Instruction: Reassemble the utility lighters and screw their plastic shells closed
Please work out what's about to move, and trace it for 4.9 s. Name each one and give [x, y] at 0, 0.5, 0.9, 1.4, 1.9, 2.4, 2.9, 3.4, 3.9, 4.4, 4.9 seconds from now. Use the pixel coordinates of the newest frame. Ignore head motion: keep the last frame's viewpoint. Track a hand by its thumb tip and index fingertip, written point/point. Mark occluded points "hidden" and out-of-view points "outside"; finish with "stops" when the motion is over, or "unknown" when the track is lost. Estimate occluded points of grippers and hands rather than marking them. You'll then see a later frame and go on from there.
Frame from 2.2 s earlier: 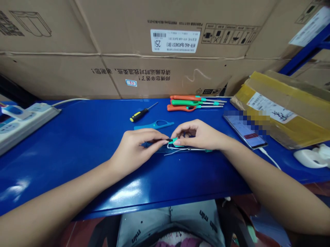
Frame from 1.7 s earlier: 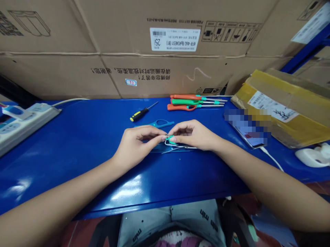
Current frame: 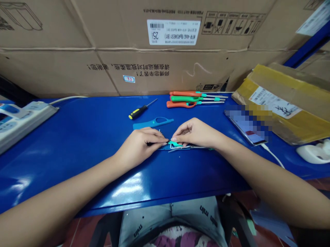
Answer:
open blue utility lighter body with metal nozzle: [177, 147] [177, 146] [177, 146] [177, 145] [177, 144] [176, 144] [174, 145] [173, 139] [172, 142] stops
green trigger with wired igniter: [174, 144] [175, 143] [175, 143] [175, 143] [175, 142] [173, 144] [169, 146] [166, 140] [167, 143] stops
left hand: [166, 143]/[171, 143] [165, 152]/[169, 141] [165, 152]/[170, 142] [165, 152]/[170, 144] [166, 152]/[170, 144] [165, 153]/[171, 139] [170, 148]/[171, 145] [166, 142]/[167, 140] [168, 144]/[168, 142] stops
right hand: [169, 144]/[173, 142] [171, 140]/[172, 140] [172, 140]/[172, 140] [171, 139]/[171, 142] [178, 135]/[181, 136] [180, 148]/[179, 138] [179, 151]/[176, 141] [185, 143]/[190, 141] [184, 142]/[189, 140] [182, 145]/[186, 141] [183, 146]/[187, 142]

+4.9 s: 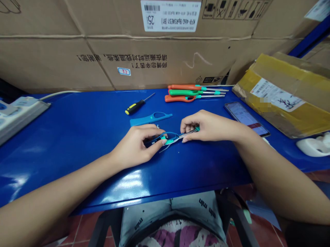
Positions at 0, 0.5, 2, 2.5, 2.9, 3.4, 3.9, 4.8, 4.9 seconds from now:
open blue utility lighter body with metal nozzle: [172, 138] [172, 138] [171, 136] [171, 138] [176, 135] stops
green trigger with wired igniter: [166, 140] [165, 140] [164, 138] [165, 140] [174, 133] stops
left hand: [167, 140]/[169, 138] [166, 141]/[169, 138] [165, 139]/[168, 135] [167, 140]/[168, 135] [166, 142]/[169, 130] [164, 143]/[175, 139] [164, 142]/[174, 140] [163, 142]/[177, 139] [163, 142]/[177, 139]
right hand: [182, 141]/[186, 137] [183, 141]/[186, 137] [178, 136]/[181, 138] [174, 144]/[170, 138] [184, 139]/[181, 132] [185, 135]/[184, 134] [179, 139]/[178, 141] [186, 135]/[187, 137] [186, 135]/[187, 137]

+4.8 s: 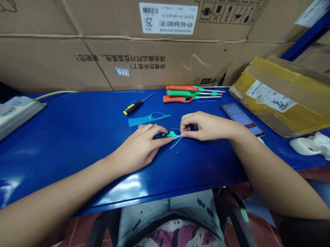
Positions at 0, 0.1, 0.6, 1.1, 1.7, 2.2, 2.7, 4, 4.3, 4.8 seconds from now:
right hand: [184, 135]/[185, 137] [184, 136]/[185, 137] [186, 136]/[186, 137] [182, 137]/[179, 138] [183, 137]/[179, 140] [183, 136]/[179, 140] [181, 137]/[180, 141] [186, 135]/[184, 140] [186, 135]/[184, 140] [177, 141]/[174, 143]

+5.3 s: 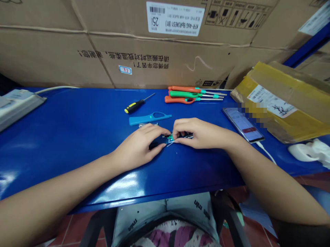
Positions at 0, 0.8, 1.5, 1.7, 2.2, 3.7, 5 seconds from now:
left hand: [165, 144]/[171, 136] [165, 143]/[172, 140] [167, 142]/[168, 143] [167, 144]/[168, 143] [167, 142]/[168, 143] [166, 142]/[167, 144] [159, 128]/[157, 126]

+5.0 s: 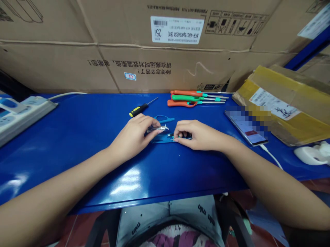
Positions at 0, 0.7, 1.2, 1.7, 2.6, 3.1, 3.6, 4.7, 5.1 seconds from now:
clear lighter fuel tank: [157, 129] [163, 137] [162, 133] [164, 137] [162, 140] stops
left hand: [162, 131]/[160, 129] [163, 138]/[165, 136] [165, 135]/[169, 131] [166, 140]/[168, 135] [168, 143]/[169, 139] stops

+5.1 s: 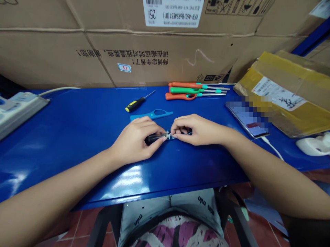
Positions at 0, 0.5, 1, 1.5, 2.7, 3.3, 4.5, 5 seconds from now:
right hand: [178, 136]/[173, 138] [178, 136]/[174, 138] [178, 136]/[174, 139] [178, 136]/[174, 139] [172, 128]/[178, 136] [172, 134]/[174, 136] [173, 132]/[174, 132] [174, 132]/[173, 131]

